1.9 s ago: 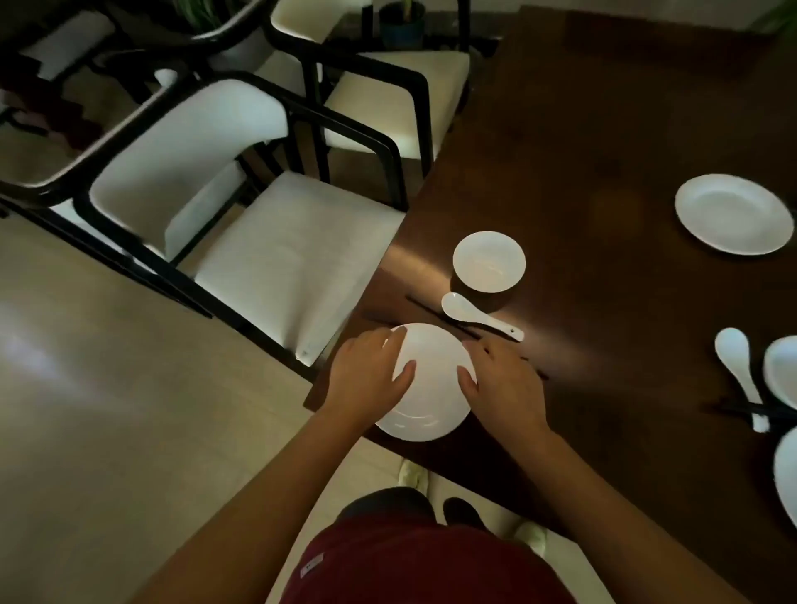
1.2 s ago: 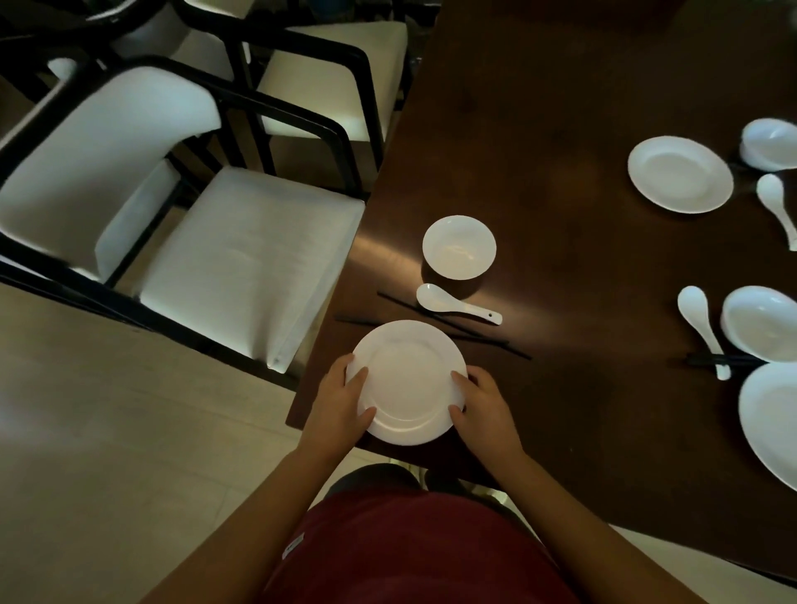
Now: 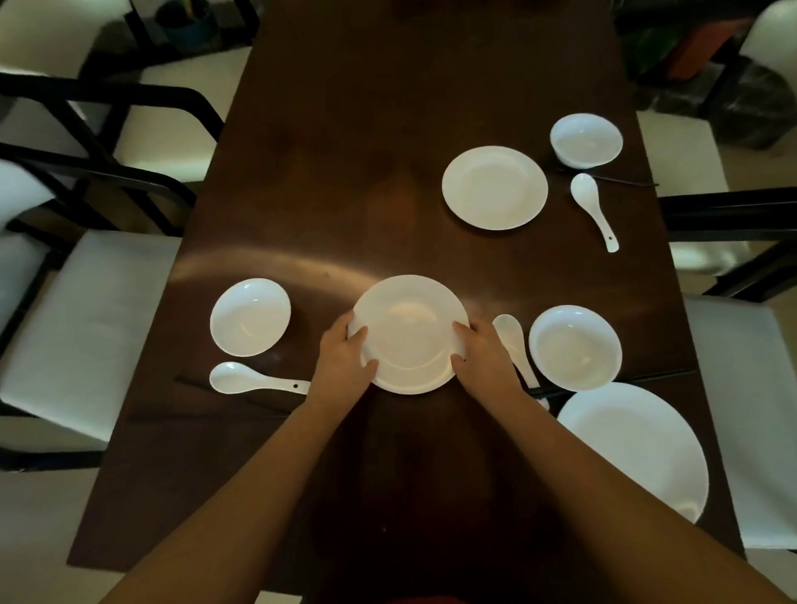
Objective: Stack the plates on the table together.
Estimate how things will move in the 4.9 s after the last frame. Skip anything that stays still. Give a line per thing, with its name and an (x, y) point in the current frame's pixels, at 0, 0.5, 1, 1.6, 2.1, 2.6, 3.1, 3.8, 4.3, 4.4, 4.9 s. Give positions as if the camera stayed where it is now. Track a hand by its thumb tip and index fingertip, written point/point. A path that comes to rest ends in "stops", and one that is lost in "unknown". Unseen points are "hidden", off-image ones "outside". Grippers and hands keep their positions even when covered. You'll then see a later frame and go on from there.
white plate: (636, 448) (636, 448) (606, 451) (600, 449) (505, 397) (407, 332) (411, 336) (400, 338) stops
white plate: (494, 188) (494, 188) (494, 188) (494, 188) (494, 188) (494, 188) (494, 188) (494, 188) (496, 193) (495, 195) (471, 209)
left hand: (370, 356)/(360, 327) (411, 383)/(410, 344) (556, 453)/(542, 424) (554, 451)/(561, 440) (446, 415)/(451, 396) (350, 340)/(350, 337) (358, 340)/(350, 339) (437, 190)/(446, 158) (465, 191)/(463, 162) (464, 194)/(461, 165) (421, 204)/(417, 178)
right hand: (457, 348)/(456, 317) (480, 370)/(480, 354) (686, 489)/(713, 461) (715, 501)/(702, 473) (607, 425)/(603, 407) (474, 340)/(464, 330) (469, 340)/(460, 340) (538, 198)/(546, 167) (533, 191)/(533, 174) (534, 192)/(534, 177) (522, 204)/(518, 181)

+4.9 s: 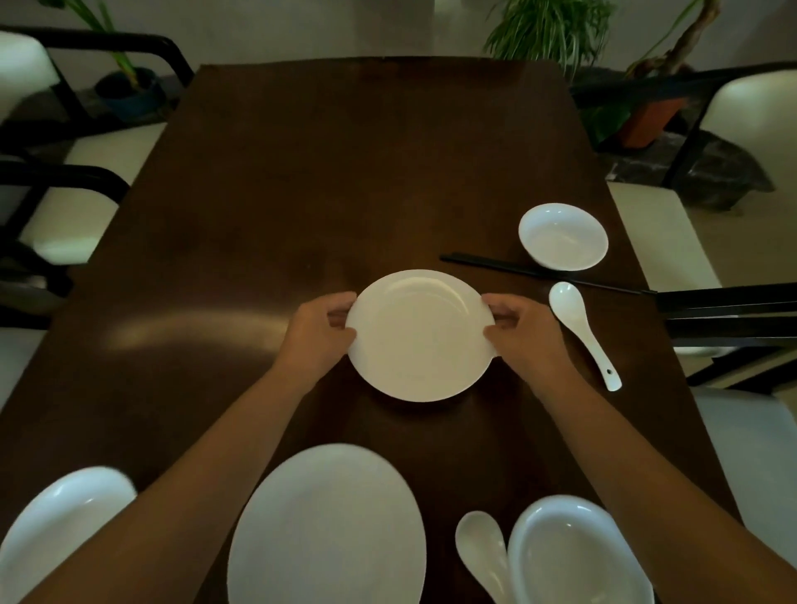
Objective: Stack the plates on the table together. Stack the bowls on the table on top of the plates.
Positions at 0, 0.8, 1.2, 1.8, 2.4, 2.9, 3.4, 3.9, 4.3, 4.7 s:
white plate: (421, 335) (329, 550) (327, 554) stops
small white bowl: (62, 523) (62, 523) (62, 523) (62, 523) (77, 536) (98, 518) (323, 544) (326, 548) (320, 558) (320, 558)
left hand: (352, 330)/(349, 293) (234, 563)/(238, 526) (230, 574)/(226, 536) (157, 572)/(166, 542) (29, 557)/(35, 509) (48, 532)/(49, 479) (260, 543)/(261, 487) (269, 550)/(261, 493) (285, 603)/(280, 539) (271, 590)/(271, 532)
right hand: (487, 327)/(480, 296) (390, 504)/(386, 460) (391, 508)/(401, 456) (325, 491)/(333, 453) (125, 502)/(122, 474) (167, 485)/(157, 460) (389, 527)/(375, 490) (535, 552)/(540, 501) outside/(615, 538) (638, 592)/(632, 531)

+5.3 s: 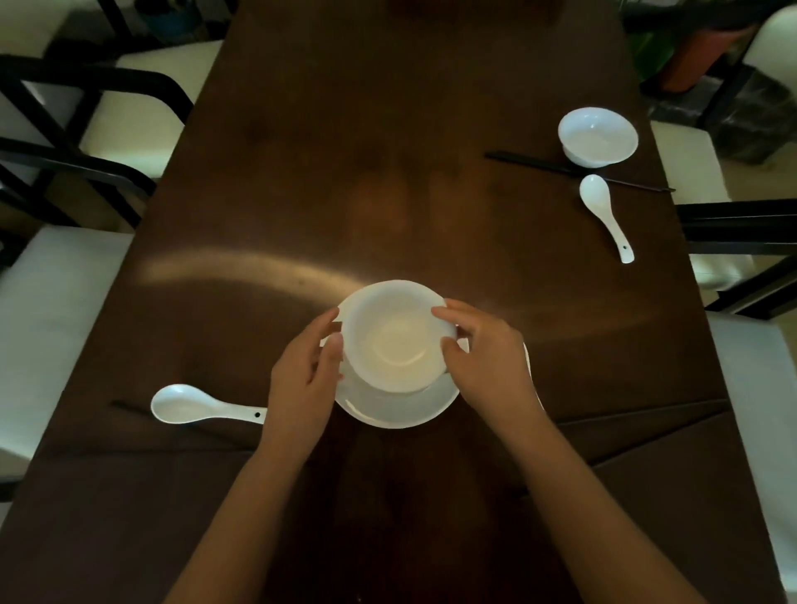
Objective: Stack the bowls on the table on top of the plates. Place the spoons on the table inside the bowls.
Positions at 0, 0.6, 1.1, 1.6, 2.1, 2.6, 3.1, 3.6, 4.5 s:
small white bowl: (598, 137) (598, 137) (598, 137) (598, 135) (595, 128) (492, 193) (398, 338) (394, 347) (394, 347)
left hand: (343, 336)/(348, 308) (359, 355)/(351, 314) (494, 167)/(502, 124) (582, 115)/(580, 89) (565, 126)/(565, 95) (436, 198)/(448, 161) (346, 346)/(340, 310) (334, 352)/(328, 324) (157, 401)/(160, 381)
right hand: (442, 335)/(432, 302) (433, 350)/(427, 332) (596, 201)/(599, 167) (628, 132)/(634, 112) (627, 136)/(629, 111) (519, 207)/(526, 171) (438, 331)/(436, 294) (431, 330)/(440, 291) (231, 415)/(230, 400)

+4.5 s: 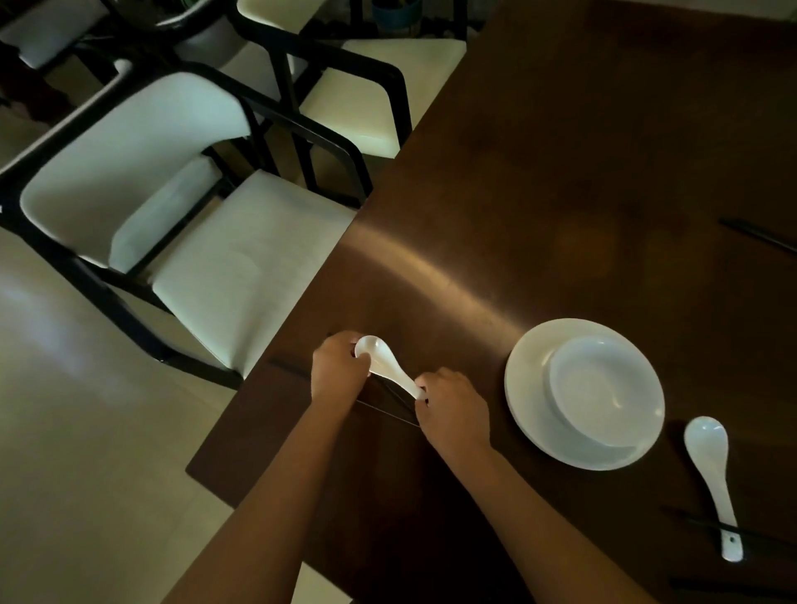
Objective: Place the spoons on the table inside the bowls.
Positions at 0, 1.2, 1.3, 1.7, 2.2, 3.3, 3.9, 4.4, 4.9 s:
white ceramic soup spoon: (389, 365) (662, 465) (662, 465) (664, 455) (682, 451) (720, 401) (743, 435) (688, 460) (598, 382)
white ceramic soup spoon: (715, 479) (710, 477) (696, 471) (759, 443) (689, 450) (722, 397) (746, 434) (691, 460) (598, 381)
white ceramic soup spoon: outside outside outside outside outside outside (769, 437) (691, 458) (597, 380)
left hand: (359, 353)/(360, 337) (646, 442)/(648, 408) (647, 443)/(646, 407) (652, 432)/(642, 392) (665, 419)/(652, 381) (697, 368)/(679, 337) (729, 403)/(697, 367) (699, 426)/(693, 385) (541, 367)/(545, 362)
right hand: (416, 389)/(414, 375) (701, 482)/(711, 489) (693, 472)/(696, 474) (730, 449)/(754, 454) (681, 448)/(683, 442) outside (770, 461)/outside (715, 376)/(702, 366) (654, 371)/(643, 367)

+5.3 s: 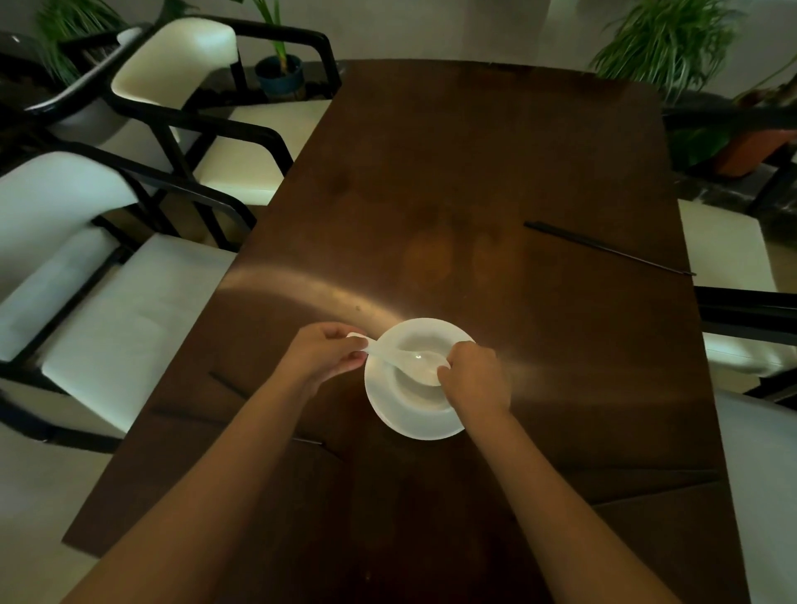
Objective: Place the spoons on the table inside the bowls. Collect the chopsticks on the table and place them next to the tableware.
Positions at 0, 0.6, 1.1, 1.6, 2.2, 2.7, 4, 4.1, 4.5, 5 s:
pair of black chopsticks: (247, 413) (247, 413) (247, 413) (270, 438) (289, 438) (388, 472) (593, 481) (598, 487) (604, 475) (581, 384)
pair of black chopsticks: (614, 484) (614, 484) (614, 484) (614, 484) (614, 484) (614, 484) (617, 489) (615, 483) (607, 477) (579, 379)
left hand: (364, 343)/(364, 338) (340, 335)/(334, 329) (247, 442)/(271, 393) (245, 426)/(258, 413) (277, 448)/(292, 448) (394, 464)/(412, 473) (609, 482)/(619, 490) (617, 488)/(625, 493) (622, 472)/(637, 479) (589, 366)/(605, 367)
right hand: (450, 360)/(447, 361) (437, 375)/(436, 362) (274, 447)/(279, 411) (288, 440)/(289, 434) (323, 375)/(323, 369) (418, 405)/(409, 403) (658, 480)/(645, 475) (661, 470)/(645, 461) (644, 418)/(631, 395) (665, 293)/(678, 262)

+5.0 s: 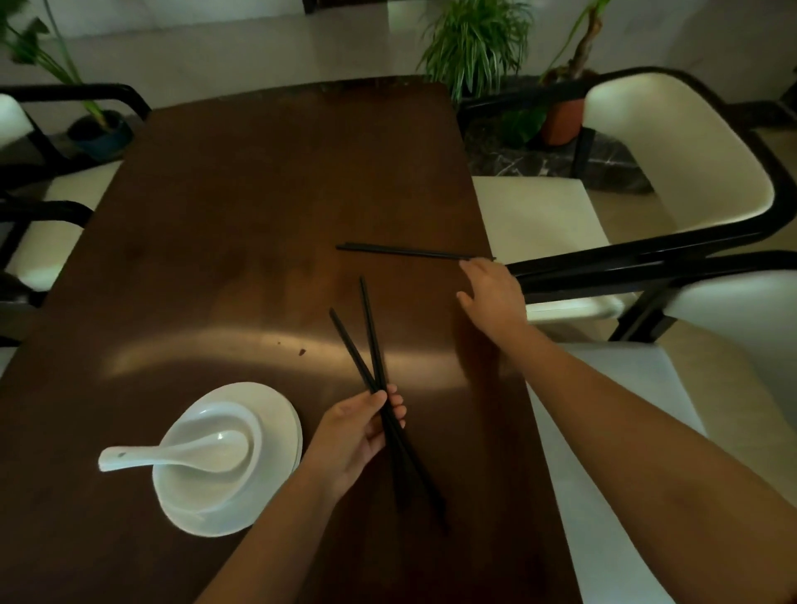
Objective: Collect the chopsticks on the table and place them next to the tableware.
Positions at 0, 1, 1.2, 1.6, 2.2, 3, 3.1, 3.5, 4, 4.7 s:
pair of black chopsticks: (386, 411) (357, 401) (351, 420) (362, 469) (398, 522) (398, 488) (410, 463) (403, 413) (390, 439) (272, 487)
pair of black chopsticks: (385, 405) (358, 396) (353, 413) (367, 454) (402, 505) (400, 474) (411, 450) (406, 400) (394, 426) (281, 480)
pair of black chopsticks: (415, 252) (444, 285) (459, 347) (453, 448) (407, 490) (400, 471) (411, 446) (406, 395) (395, 423) (281, 479)
left hand: (383, 391)/(398, 388) (354, 386)/(369, 382) (352, 402)/(372, 403) (378, 449)/(400, 454) (428, 488)/(454, 489) (384, 472)/(425, 468) (330, 451)/(396, 459) (290, 491)/(358, 473) (300, 522)/(339, 524) (225, 591)/(246, 578)
right hand: (459, 288)/(463, 255) (522, 274)/(524, 284) (565, 299)/(571, 311) (572, 349)/(566, 360) (465, 396)/(455, 396) (396, 391)/(395, 405) (413, 368)/(409, 388) (411, 351)/(400, 370) (380, 398)/(372, 413) (285, 418)/(293, 415)

